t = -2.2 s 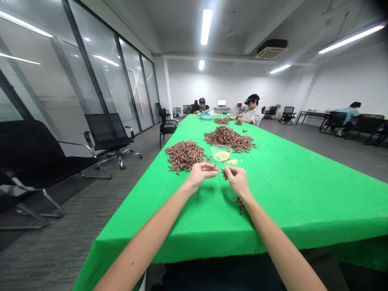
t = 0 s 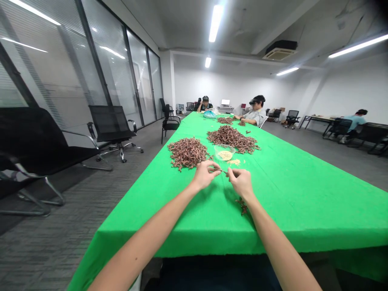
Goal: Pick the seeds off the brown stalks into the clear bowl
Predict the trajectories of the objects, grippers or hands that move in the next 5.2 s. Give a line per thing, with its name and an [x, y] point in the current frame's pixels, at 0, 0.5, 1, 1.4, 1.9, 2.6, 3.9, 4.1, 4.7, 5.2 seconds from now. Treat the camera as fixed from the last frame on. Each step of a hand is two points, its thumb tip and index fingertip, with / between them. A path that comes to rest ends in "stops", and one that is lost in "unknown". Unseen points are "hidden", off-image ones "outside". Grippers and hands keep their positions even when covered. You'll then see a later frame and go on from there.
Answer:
thin metal picking tool: [226, 173] [226, 173] [227, 175] [231, 170] [230, 169] [231, 168] [224, 165] [230, 163] [232, 161] [233, 162]
left hand: [222, 172]/[221, 170] [224, 175]/[221, 170] [223, 178]/[222, 172] [223, 176]/[221, 171] [223, 172]/[221, 171] [195, 144]/[194, 141] [218, 183]/[218, 180] [214, 180]/[215, 177] [215, 180]/[216, 179] [214, 180]/[214, 181]
right hand: [228, 169]/[227, 179] [228, 169]/[228, 180] [228, 171]/[230, 182] [235, 167]/[233, 177] [234, 168]/[234, 177] [236, 167]/[235, 176] [227, 163]/[227, 170] [229, 166]/[231, 174] [233, 160]/[232, 169] [236, 159]/[233, 167]

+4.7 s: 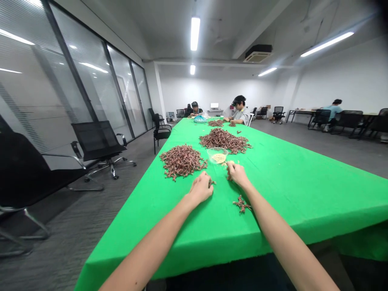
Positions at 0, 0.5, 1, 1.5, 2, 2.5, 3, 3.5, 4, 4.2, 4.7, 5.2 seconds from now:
small brown stalk: [213, 183] [212, 182] [213, 182] [214, 183] [217, 187] [215, 181] [211, 169] [214, 169] stops
thin metal picking tool: [226, 163] [227, 164] [224, 165] [222, 166] [223, 166] [222, 167] [218, 166] stops
left hand: [212, 186]/[212, 184] [210, 185]/[210, 186] [210, 183]/[211, 185] [212, 183]/[213, 184] [216, 187]/[214, 187] [215, 183]/[216, 184] [213, 169]/[209, 167] [214, 169]/[209, 166] [213, 168]/[211, 166] [212, 167]/[213, 168] [215, 170]/[212, 167] [217, 172]/[212, 166]
right hand: [227, 162]/[227, 172] [230, 161]/[227, 170] [225, 164]/[226, 174] [224, 164]/[225, 176] [224, 165]/[225, 176] [224, 166]/[225, 177] [221, 166]/[219, 173] [219, 167]/[219, 175] stops

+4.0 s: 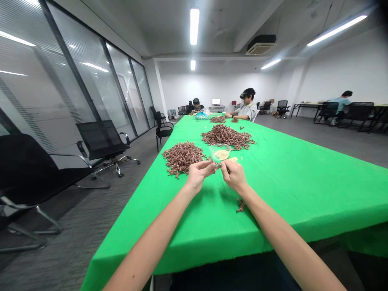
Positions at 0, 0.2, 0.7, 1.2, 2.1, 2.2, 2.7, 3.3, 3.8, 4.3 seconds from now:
small brown stalk: [217, 166] [216, 165] [217, 165] [218, 165] [219, 167] [218, 166] [210, 170] [217, 163] stops

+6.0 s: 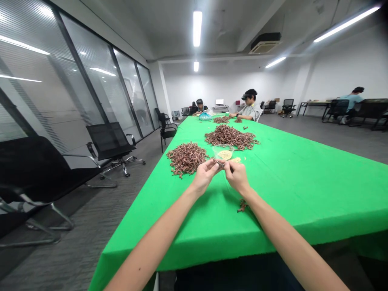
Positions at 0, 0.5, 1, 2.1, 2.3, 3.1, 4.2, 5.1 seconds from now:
left hand: [220, 166]/[223, 161] [220, 166]/[223, 161] [220, 165]/[223, 161] [220, 166]/[223, 160] [219, 164]/[224, 160] [217, 163]/[223, 163] [221, 166]/[223, 161] [207, 158]/[205, 160]

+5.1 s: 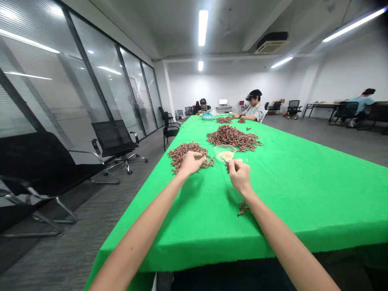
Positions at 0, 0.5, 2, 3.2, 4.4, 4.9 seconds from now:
small brown stalk: hidden hidden [221, 172] [218, 157] [222, 160] [221, 159]
thin metal picking tool: [227, 162] [236, 156] [237, 160] [227, 162] stops
left hand: [208, 158]/[205, 160] [200, 149]/[197, 150] [224, 171]/[224, 166] [222, 163]/[218, 155] [225, 165]/[223, 160] [224, 164]/[221, 159]
right hand: [230, 161]/[226, 170] [242, 156]/[235, 164] [242, 159]/[236, 165] [231, 162]/[227, 170] stops

